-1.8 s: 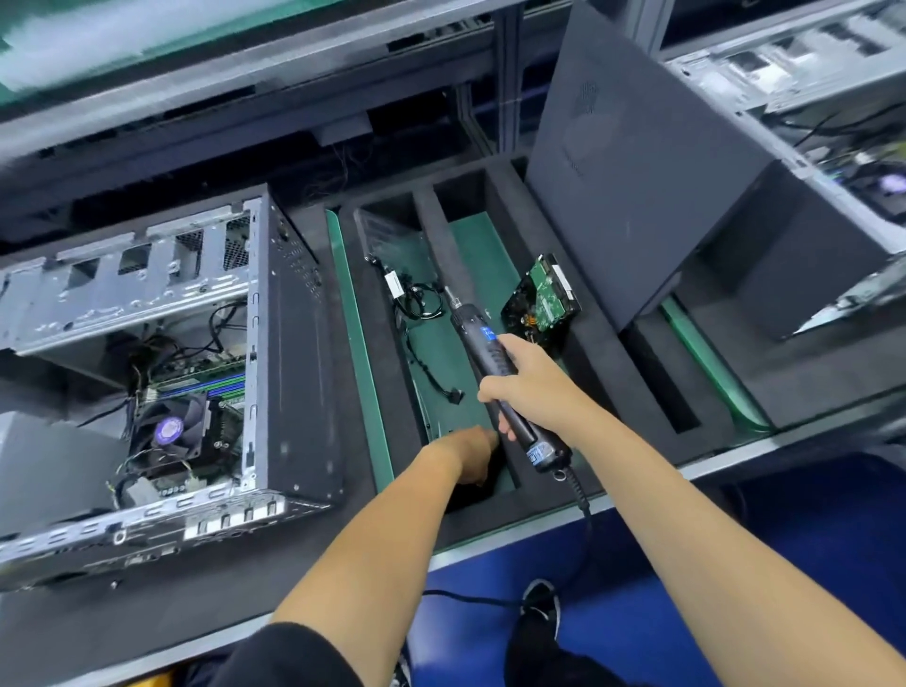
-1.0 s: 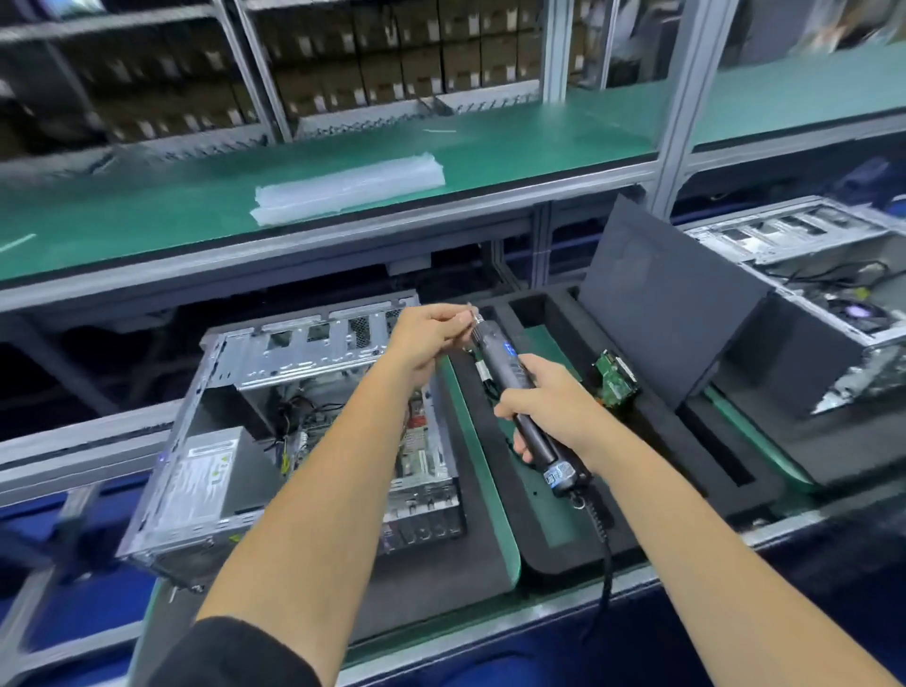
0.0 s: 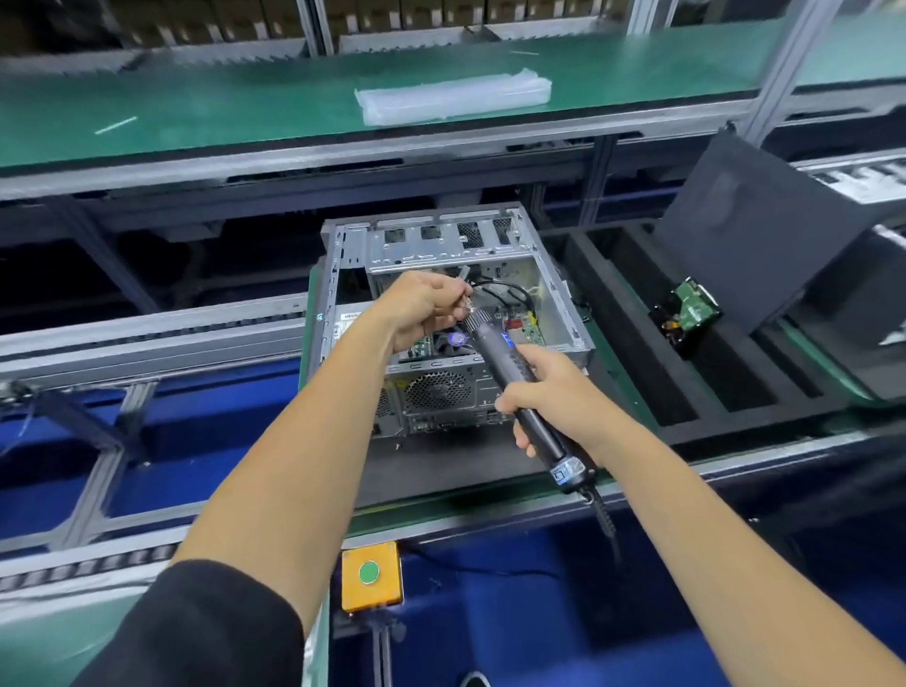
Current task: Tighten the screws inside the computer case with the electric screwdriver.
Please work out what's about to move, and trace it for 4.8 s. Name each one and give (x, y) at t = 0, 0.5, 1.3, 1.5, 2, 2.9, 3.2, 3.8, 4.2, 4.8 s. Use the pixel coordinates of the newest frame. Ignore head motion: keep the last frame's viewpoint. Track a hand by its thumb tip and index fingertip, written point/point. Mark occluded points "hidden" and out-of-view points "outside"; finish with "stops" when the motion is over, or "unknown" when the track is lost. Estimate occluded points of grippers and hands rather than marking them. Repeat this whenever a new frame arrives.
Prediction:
black electric screwdriver: (521, 394) (528, 419) (528, 498) (530, 474) (514, 450) (517, 437) (527, 438) (536, 495) (519, 517) (516, 509)
left hand: (462, 289)/(470, 296) (443, 282)/(456, 301) (456, 321)/(447, 343) (459, 308)/(452, 338) (446, 333)/(452, 344) (461, 317)/(476, 329) (470, 317)/(487, 333) (453, 313)/(448, 336) (469, 332)/(441, 356) (467, 330)/(441, 357)
right hand: (495, 403)/(489, 362) (511, 439)/(509, 384) (509, 513)/(497, 470) (509, 488)/(495, 443) (489, 466)/(480, 419) (493, 451)/(489, 405) (503, 452)/(499, 404) (517, 511)/(508, 469) (502, 535)/(500, 496) (495, 517)/(494, 486)

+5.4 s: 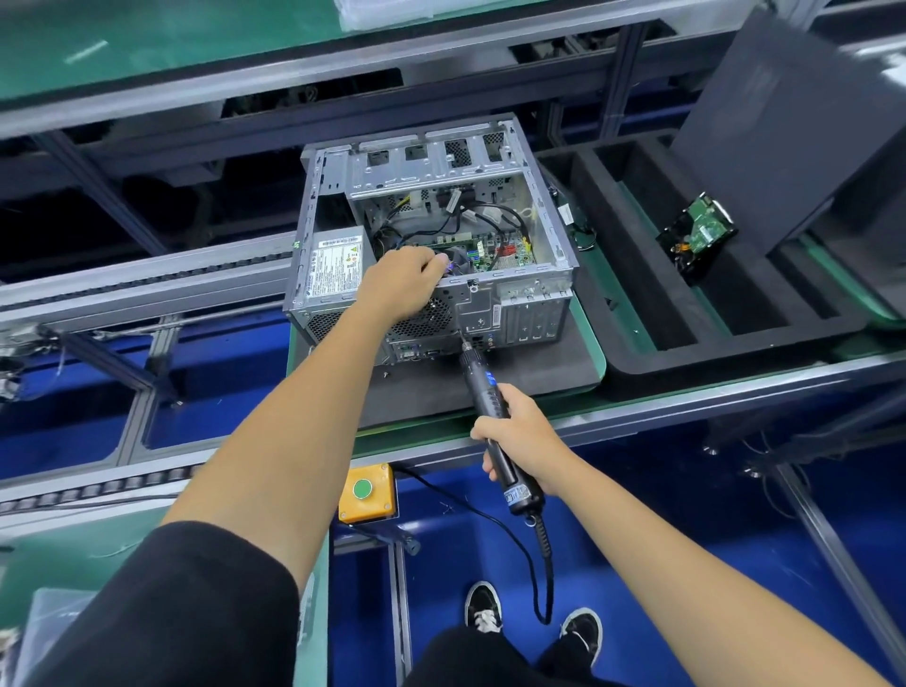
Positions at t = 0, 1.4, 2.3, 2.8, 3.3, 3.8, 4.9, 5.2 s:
black electric screwdriver: (495, 422) (494, 429) (491, 426) (488, 426) (486, 423) (471, 426) stops
left hand: (439, 249)/(421, 280) (453, 340)/(460, 342) stops
right hand: (474, 432)/(474, 403) (475, 443)/(474, 411) (470, 437)/(472, 405) (468, 437)/(469, 404) (461, 433)/(468, 403) (446, 444)/(459, 409) (441, 442)/(458, 406) (443, 435)/(460, 405)

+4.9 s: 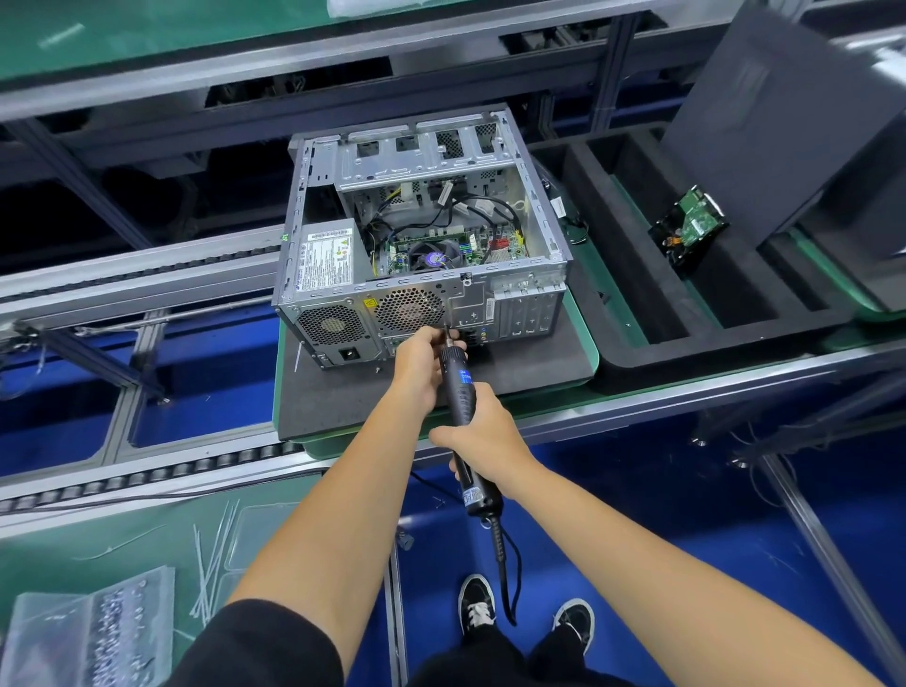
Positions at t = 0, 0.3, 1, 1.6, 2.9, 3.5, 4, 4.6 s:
black electric screwdriver: (466, 419) (469, 418) (474, 299) (699, 231) (677, 278) stops
left hand: (443, 335)/(455, 336) (444, 336)/(458, 341) (445, 205)/(484, 221) (655, 182)/(671, 187) (618, 337)/(628, 338) (614, 339)/(621, 344) (622, 343)/(629, 346) (624, 302)/(622, 301)
right hand: (434, 437)/(452, 401) (437, 430)/(454, 400) (452, 324)/(453, 265) (673, 239)/(683, 213) (666, 286)/(663, 265) (662, 287)/(652, 257) (664, 283)/(656, 269) (662, 284)/(659, 272)

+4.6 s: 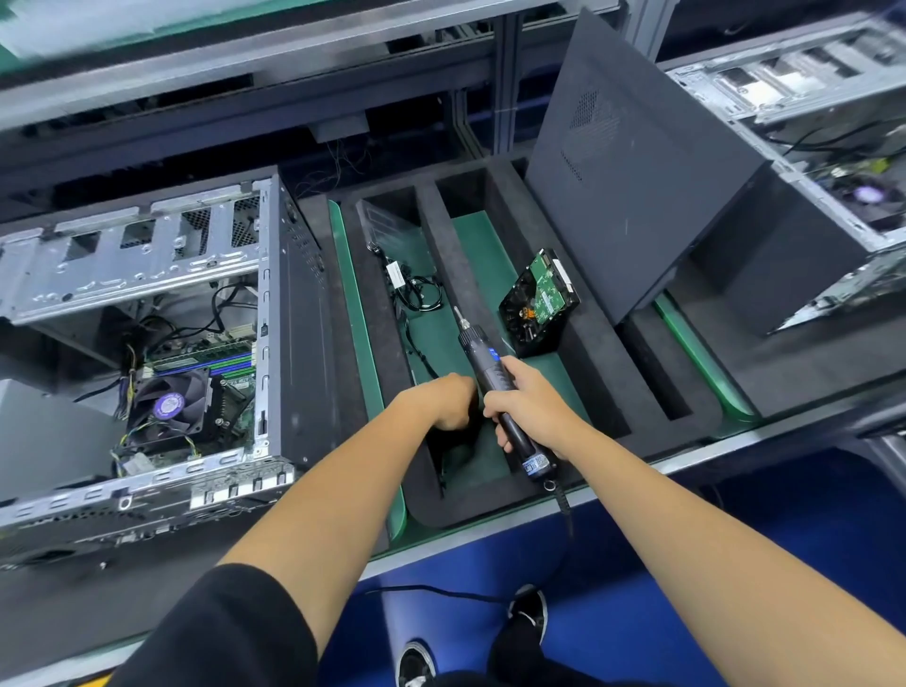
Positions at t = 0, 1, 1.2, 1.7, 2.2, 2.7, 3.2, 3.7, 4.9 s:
black electric screwdriver: (500, 392) (501, 390) (501, 389) (502, 391) (499, 390) (488, 347) (470, 311) (462, 293) (459, 280)
clear plastic panel: (391, 235) (391, 235) (391, 235) (391, 235) (391, 235) (391, 235) (391, 235) (393, 214) (420, 216)
left hand: (460, 413)/(461, 408) (471, 407)/(473, 400) (435, 368)/(442, 362) (439, 377)/(441, 373) (433, 389)/(427, 386) (431, 332)/(428, 333) (424, 259)/(382, 248) (404, 245)/(391, 215) (398, 263)/(395, 231)
right hand: (485, 409)/(486, 386) (487, 408)/(493, 387) (487, 407)/(486, 386) (487, 406)/(489, 385) (485, 402)/(487, 384) (468, 356)/(475, 347) (455, 321)/(463, 312) (447, 303)/(451, 294) (445, 290)/(452, 269)

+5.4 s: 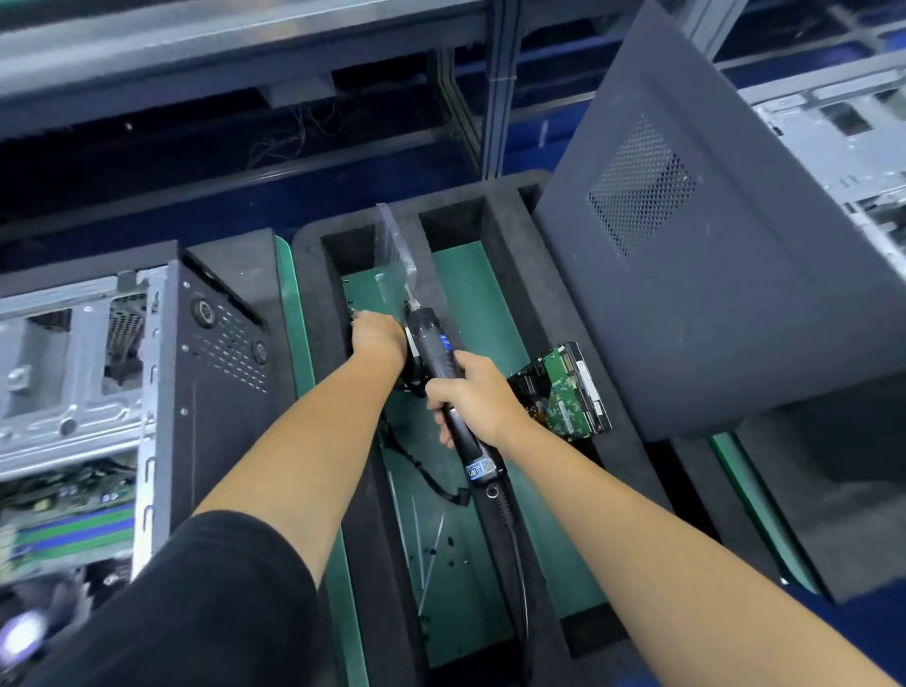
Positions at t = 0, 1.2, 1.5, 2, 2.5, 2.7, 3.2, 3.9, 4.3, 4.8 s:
black electric screwdriver: (449, 385) (460, 408) (460, 407) stops
black cable with white tag: (402, 382) (435, 492) (430, 485) stops
left hand: (383, 342)/(379, 330) (402, 440)/(412, 416) (389, 387)/(394, 371) (386, 367)/(395, 360) (381, 377)/(392, 370) (386, 376)/(391, 366) (385, 370)/(397, 368) (403, 418)/(409, 415) (354, 353)/(367, 350) (383, 398)/(388, 401)
right hand: (433, 402)/(439, 390) (439, 421)/(453, 408) stops

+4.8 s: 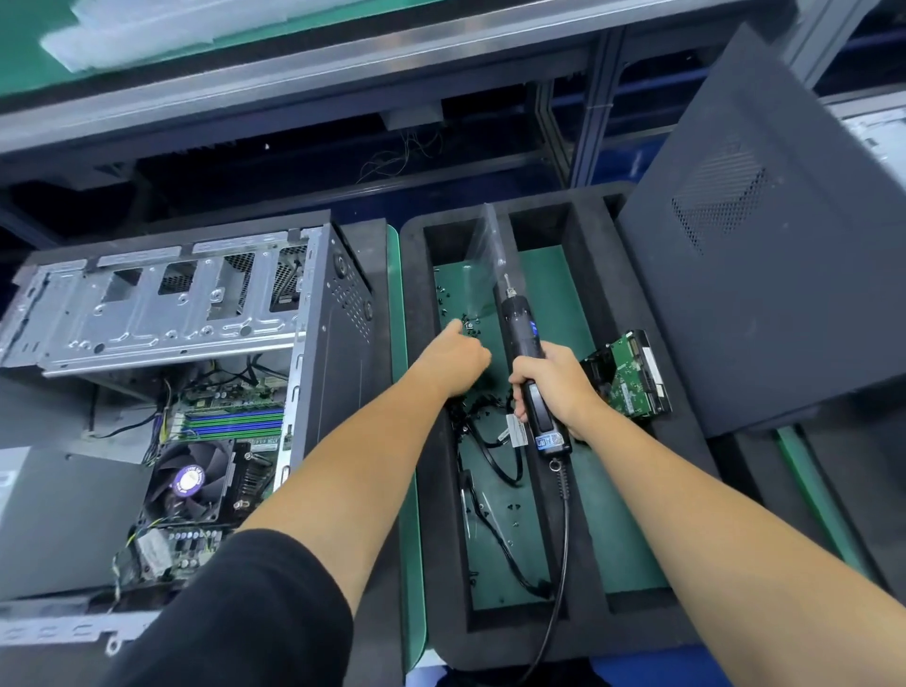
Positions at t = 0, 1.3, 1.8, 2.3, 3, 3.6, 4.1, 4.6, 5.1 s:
black cable with white tag: (491, 448) (467, 312) stops
left hand: (460, 364)/(464, 368) (457, 257)/(448, 240) (457, 368)/(460, 365) (466, 374)/(475, 374) (468, 395)/(470, 374) (484, 433)/(494, 416) (489, 427)/(466, 385) (494, 448)/(499, 399) (514, 457)/(502, 422)

